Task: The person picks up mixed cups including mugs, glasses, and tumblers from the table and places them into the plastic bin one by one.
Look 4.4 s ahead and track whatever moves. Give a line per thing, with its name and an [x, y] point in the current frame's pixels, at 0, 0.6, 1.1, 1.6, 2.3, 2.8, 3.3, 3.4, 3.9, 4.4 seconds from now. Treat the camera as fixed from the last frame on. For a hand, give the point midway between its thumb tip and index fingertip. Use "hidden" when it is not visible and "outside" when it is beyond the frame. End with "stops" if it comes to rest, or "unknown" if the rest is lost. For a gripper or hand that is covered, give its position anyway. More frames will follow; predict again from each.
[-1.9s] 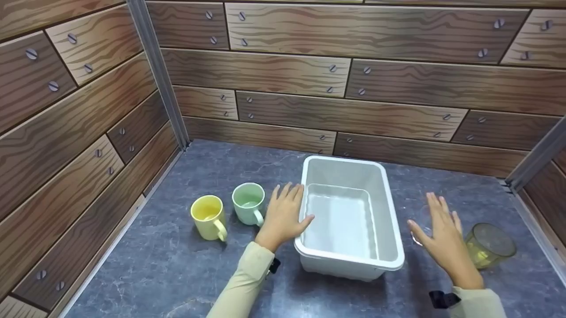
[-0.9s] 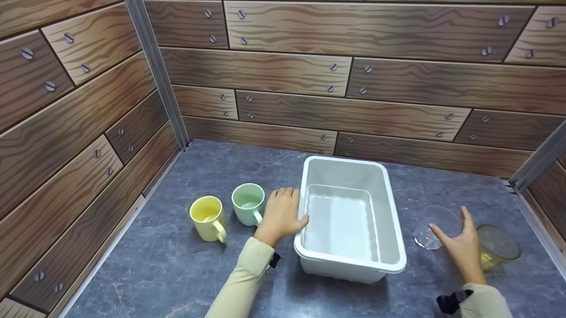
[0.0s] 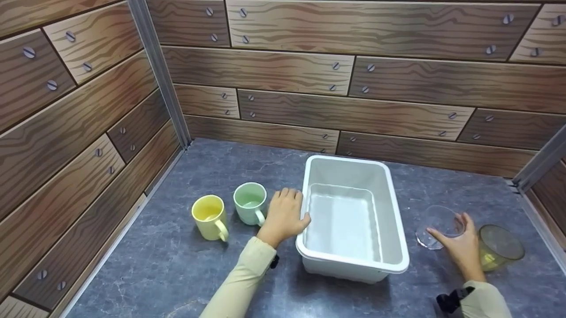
clear glass tumbler: [439, 227] [439, 228] [439, 228] [439, 229] [438, 228] [437, 218] [436, 205] [437, 202] [435, 190] [421, 174]
right hand: [450, 223] [444, 227] [444, 227] [443, 229] [440, 228] [439, 218] [439, 205] [440, 202] [438, 191] [424, 176]

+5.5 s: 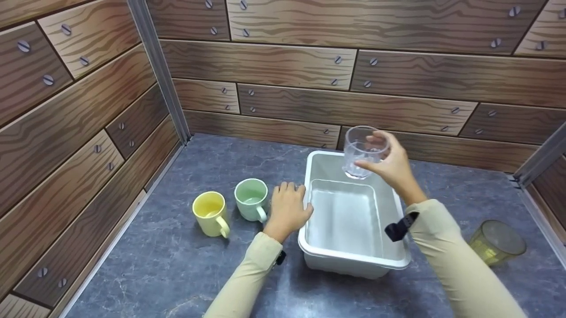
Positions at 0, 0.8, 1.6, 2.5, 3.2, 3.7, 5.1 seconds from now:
clear glass tumbler: [364, 152] [339, 163] [334, 178] [328, 187] [325, 191] stops
right hand: [370, 153] [345, 163] [340, 179] [334, 187] [334, 192] [336, 193] [343, 182]

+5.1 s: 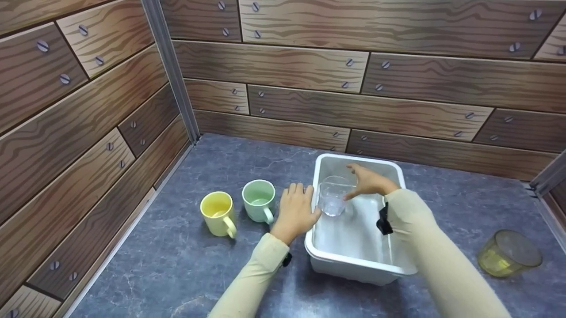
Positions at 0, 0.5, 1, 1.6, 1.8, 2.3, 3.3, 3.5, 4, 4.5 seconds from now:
right hand: [352, 186] [358, 180] [374, 179] [393, 187] [399, 189] [411, 191] [437, 198] [444, 199] [460, 199] [469, 206]

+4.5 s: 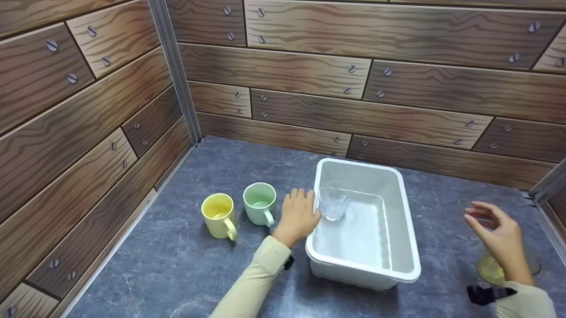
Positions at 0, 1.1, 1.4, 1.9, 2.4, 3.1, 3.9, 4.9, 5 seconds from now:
right hand: [469, 213] [491, 222] [493, 225] [499, 229] [504, 233] [515, 235] [527, 244] [524, 256] [522, 257]

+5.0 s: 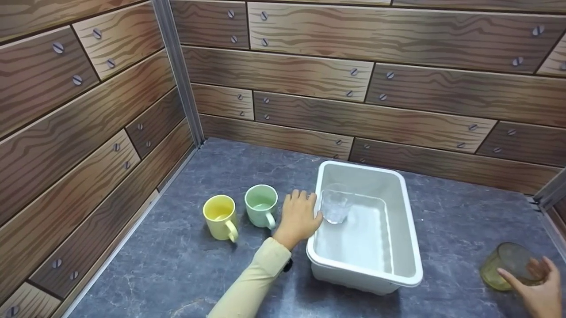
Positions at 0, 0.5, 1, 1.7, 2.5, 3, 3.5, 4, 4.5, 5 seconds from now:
right hand: [527, 262] [525, 264] [524, 265] [513, 265] [516, 265] [515, 264] [515, 266] [516, 267] [519, 261] [514, 257]

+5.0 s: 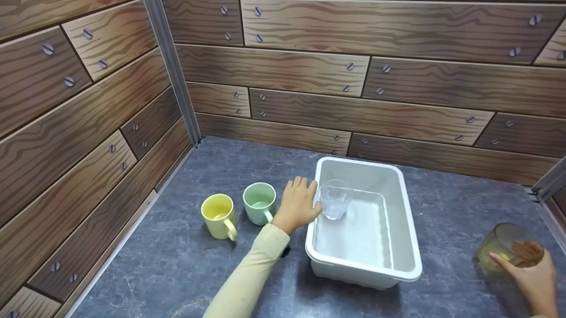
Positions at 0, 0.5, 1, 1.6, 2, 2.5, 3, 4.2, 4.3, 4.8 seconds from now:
yellow-green tinted tumbler: [509, 247] [509, 238] [497, 226] [478, 210] [469, 196] [459, 181] [440, 175] [396, 162] [393, 161] [384, 159]
right hand: [513, 248] [510, 240] [497, 228] [477, 211] [469, 200] [458, 186] [441, 179] [398, 166] [396, 165] [387, 164]

